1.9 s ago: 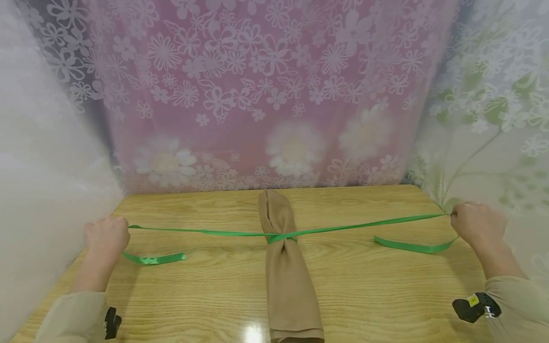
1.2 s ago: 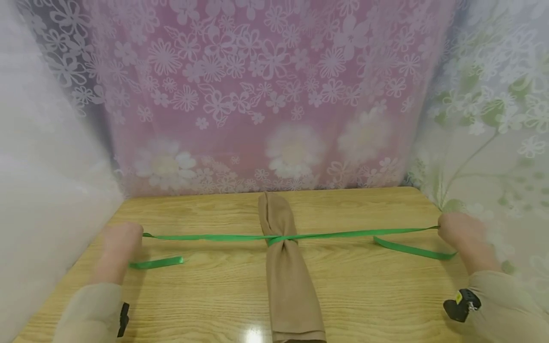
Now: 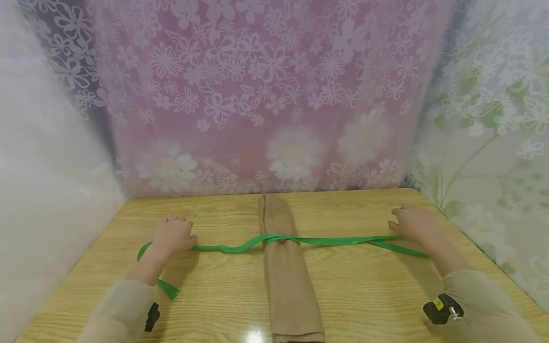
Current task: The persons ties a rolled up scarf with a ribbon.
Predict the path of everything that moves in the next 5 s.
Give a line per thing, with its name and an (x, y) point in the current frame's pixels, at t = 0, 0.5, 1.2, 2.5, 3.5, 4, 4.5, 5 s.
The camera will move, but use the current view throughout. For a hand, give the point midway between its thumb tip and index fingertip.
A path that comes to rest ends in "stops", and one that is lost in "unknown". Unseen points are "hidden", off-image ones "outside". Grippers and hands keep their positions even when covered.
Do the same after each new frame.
left hand: (200, 233) (249, 240) (261, 243) (247, 239) (242, 243) (244, 238) (255, 221) (256, 216)
right hand: (396, 220) (349, 230) (316, 242) (330, 236) (331, 224) (329, 221) (326, 214) (325, 210)

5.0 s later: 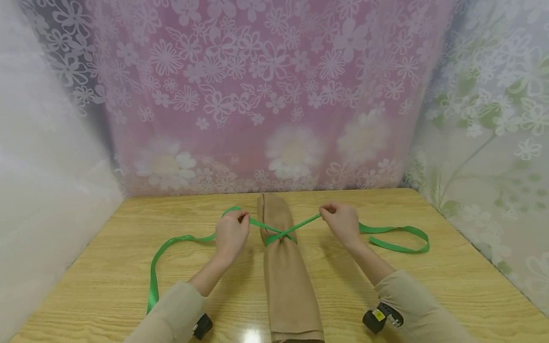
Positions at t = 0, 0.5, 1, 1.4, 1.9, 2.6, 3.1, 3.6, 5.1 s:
green satin ribbon: (281, 234) (282, 234) (281, 232) (281, 234) (282, 235) (282, 234) (284, 233) (286, 230) (289, 226)
left hand: (256, 215) (261, 210) (265, 211) (266, 211) (271, 212) (280, 206) (288, 201) stops
right hand: (325, 209) (322, 204) (319, 203) (313, 209) (309, 215) (305, 214) (299, 210) stops

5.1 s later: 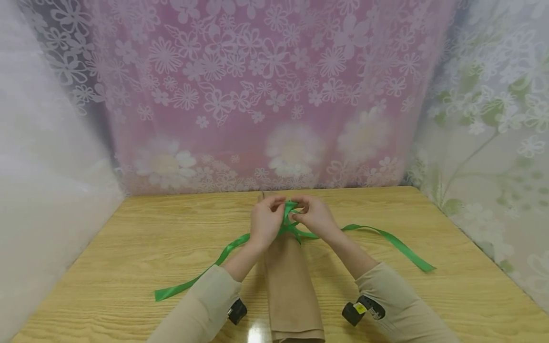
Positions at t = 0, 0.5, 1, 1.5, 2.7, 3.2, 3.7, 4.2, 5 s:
left hand: (291, 202) (292, 205) (291, 207) (290, 205) (291, 206) (291, 206) (286, 207) (282, 211) (282, 215)
right hand: (297, 207) (298, 212) (298, 219) (295, 216) (296, 215) (292, 219) (285, 223) (286, 211) (291, 209)

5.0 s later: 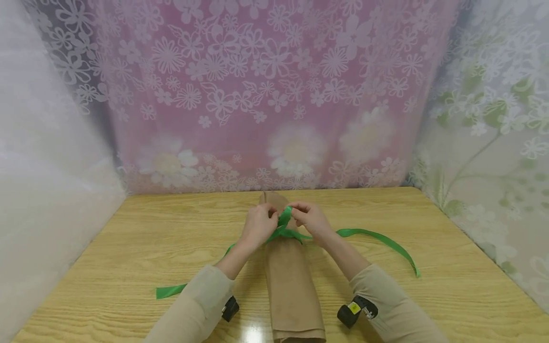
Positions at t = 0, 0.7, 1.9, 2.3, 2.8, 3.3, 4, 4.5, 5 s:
left hand: (284, 215) (276, 216) (268, 219) (269, 218) (267, 218) (268, 219) (267, 219) (263, 217) (261, 217)
right hand: (292, 209) (300, 210) (324, 207) (329, 204) (338, 204) (343, 204) (351, 201) (359, 202) (368, 203)

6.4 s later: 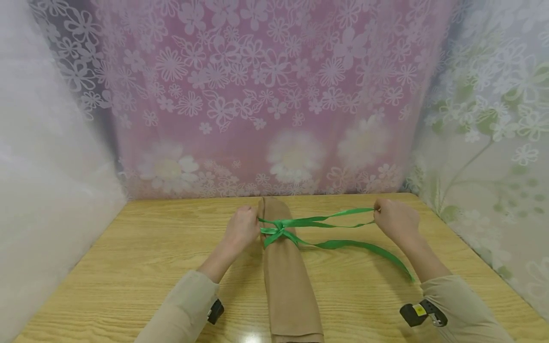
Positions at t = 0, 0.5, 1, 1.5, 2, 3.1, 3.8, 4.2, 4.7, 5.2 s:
left hand: (260, 221) (259, 221) (245, 223) (225, 218) (204, 217) (171, 215) (159, 219) (159, 226) (157, 230) (156, 232)
right hand: (383, 210) (389, 206) (396, 204) (402, 208) (405, 208) (415, 209) (415, 220) (418, 228) (422, 234) (424, 236)

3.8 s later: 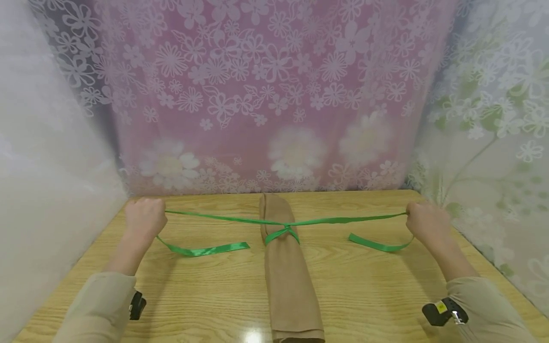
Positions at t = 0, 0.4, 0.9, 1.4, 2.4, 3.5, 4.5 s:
left hand: (160, 216) (160, 223) (157, 227) (156, 229) (164, 234) (264, 236) (257, 236)
right hand: (417, 218) (420, 226) (424, 232) (425, 234) (422, 234) (326, 237) (322, 232)

